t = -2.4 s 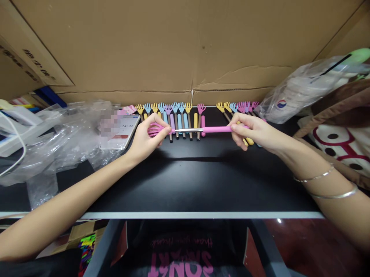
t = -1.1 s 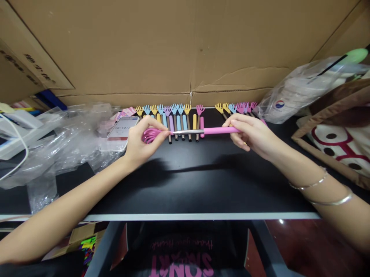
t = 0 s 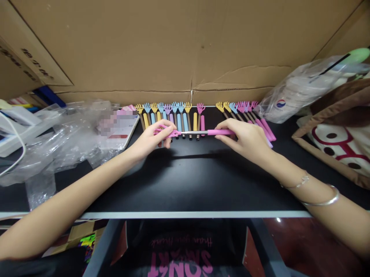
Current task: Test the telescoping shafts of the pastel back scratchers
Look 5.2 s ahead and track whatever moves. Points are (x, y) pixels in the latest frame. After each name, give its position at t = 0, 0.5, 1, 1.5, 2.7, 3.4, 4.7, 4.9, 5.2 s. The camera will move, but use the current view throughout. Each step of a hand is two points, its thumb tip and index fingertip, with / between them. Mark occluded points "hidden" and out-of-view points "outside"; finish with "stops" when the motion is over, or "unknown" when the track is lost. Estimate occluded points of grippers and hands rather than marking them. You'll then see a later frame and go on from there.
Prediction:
pink telescoping back scratcher: (202, 132) (200, 136) (201, 138) (201, 137) (201, 142) (200, 140) (201, 148) stops
left hand: (176, 126)/(174, 133) (180, 141)/(178, 137) (178, 140)/(177, 139) (177, 139)/(172, 136) (177, 142)/(172, 144) (176, 139)/(172, 140) (176, 149)/(174, 146) stops
right hand: (218, 135)/(217, 131) (216, 138)/(216, 134) (213, 140)/(219, 138) (214, 141)/(221, 139) (212, 144)/(214, 143) (212, 143)/(213, 144) (219, 149)/(220, 147) stops

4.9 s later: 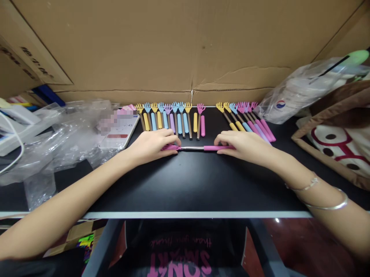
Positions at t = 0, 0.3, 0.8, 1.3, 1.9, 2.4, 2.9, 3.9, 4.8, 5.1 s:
pink telescoping back scratcher: (201, 148) (200, 148) (198, 147) (200, 147) (201, 148) (207, 158) (220, 165) (239, 149) (235, 145) (233, 140)
left hand: (176, 151)/(177, 145) (175, 151)/(177, 147) (169, 152)/(169, 141) (165, 147)/(163, 141) (164, 149)/(160, 140) (165, 150)/(164, 142) (177, 154)/(178, 149) (176, 149)/(179, 150) (177, 152)/(182, 152) (178, 152)/(182, 151)
right hand: (220, 150)/(219, 147) (221, 150)/(221, 146) (231, 149)/(230, 144) (234, 149)/(236, 146) (227, 150)/(230, 147) (221, 165)/(226, 160) (217, 166)/(215, 161) (233, 145)/(227, 137) (247, 162)/(232, 142) (238, 156)/(226, 137)

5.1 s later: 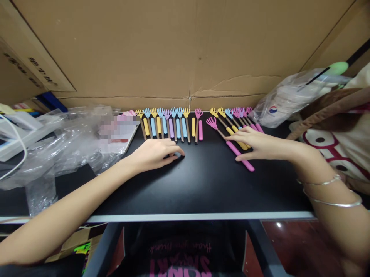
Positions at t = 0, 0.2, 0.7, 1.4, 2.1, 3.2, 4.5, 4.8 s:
pink telescoping back scratcher: (229, 143) (227, 141) (223, 137) (221, 130) (220, 129) (202, 129) (203, 148) (202, 146)
left hand: (177, 155)/(181, 155) (177, 154)/(181, 155) (177, 154)/(182, 154) (178, 154)/(183, 154) (178, 155)/(182, 154) (175, 140)/(182, 134) (182, 150)/(179, 148) (181, 147)/(176, 147)
right hand: (234, 159)/(223, 141) (230, 153)/(221, 138) (222, 142)/(219, 132) (221, 131)/(217, 125) (221, 129)/(220, 126) (221, 136)/(217, 132) (207, 152)/(205, 148) (204, 148)/(204, 147)

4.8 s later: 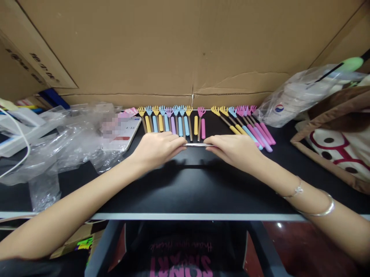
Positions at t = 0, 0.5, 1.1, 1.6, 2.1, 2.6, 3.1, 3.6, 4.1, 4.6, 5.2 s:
pink telescoping back scratcher: (205, 145) (207, 118) (204, 121) (206, 126) (206, 137) (207, 119) (207, 126) (206, 124) (205, 124) (207, 139) (208, 127)
left hand: (184, 146)/(178, 145) (127, 117)/(122, 116) (100, 118)/(94, 120) (135, 122)/(128, 124) (188, 136)/(178, 138) (117, 119)/(108, 123) (110, 126)/(103, 131) (105, 125)/(103, 128) (125, 124)/(121, 123) (190, 138)/(181, 140) (147, 128)/(138, 128)
right hand: (206, 147)/(206, 146) (281, 123)/(283, 120) (300, 124)/(299, 123) (261, 130)/(264, 129) (210, 139)/(211, 136) (288, 122)/(286, 117) (296, 129)/(294, 125) (296, 128)/(294, 123) (276, 129)/(276, 125) (212, 140)/(214, 141) (257, 129)/(267, 132)

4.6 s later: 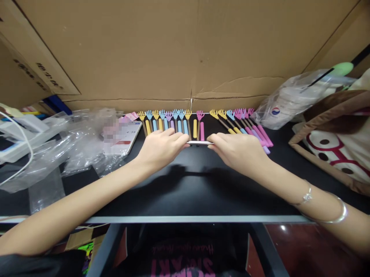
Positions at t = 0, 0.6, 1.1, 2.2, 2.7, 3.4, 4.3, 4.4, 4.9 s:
pink telescoping back scratcher: (205, 142) (206, 131) (206, 126) (199, 112) (216, 140) (203, 128) (210, 140) (210, 144) (212, 143)
left hand: (189, 141)/(180, 144) (148, 132)/(138, 133) (109, 127)/(102, 131) (86, 103)/(85, 104) (174, 139)/(165, 141) (100, 123)/(97, 133) (174, 138)/(164, 142) (178, 142)/(169, 146) (178, 144)/(169, 146)
right hand: (210, 143)/(213, 144) (253, 132)/(264, 135) (295, 127)/(297, 125) (304, 126)/(304, 126) (231, 144)/(233, 145) (299, 129)/(298, 129) (229, 143)/(230, 144) (224, 147)/(227, 149) (224, 144)/(231, 145)

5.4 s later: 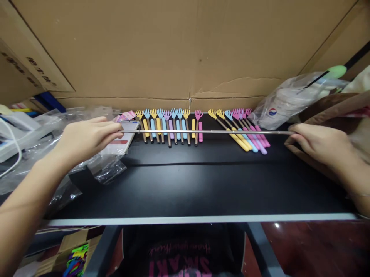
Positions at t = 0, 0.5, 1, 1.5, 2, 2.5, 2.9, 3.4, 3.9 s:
pink telescoping back scratcher: (209, 132) (199, 128) (200, 129) (201, 134) (207, 142) (208, 153) (207, 148) (207, 136) (204, 127)
left hand: (118, 130)/(114, 131) (94, 126)/(91, 130) (89, 132)/(104, 126) (113, 135)/(121, 130) (163, 143)/(162, 142) (192, 154)/(194, 148) (189, 149)/(184, 145) (151, 137)/(150, 134) (97, 123)/(98, 123)
right hand: (290, 135)/(294, 138) (294, 133)/(291, 132) (296, 134)/(299, 127) (276, 136)/(272, 133) (237, 142)/(234, 140) (215, 151)/(208, 151) (214, 148)/(211, 146) (246, 137)/(243, 134) (297, 133)/(293, 129)

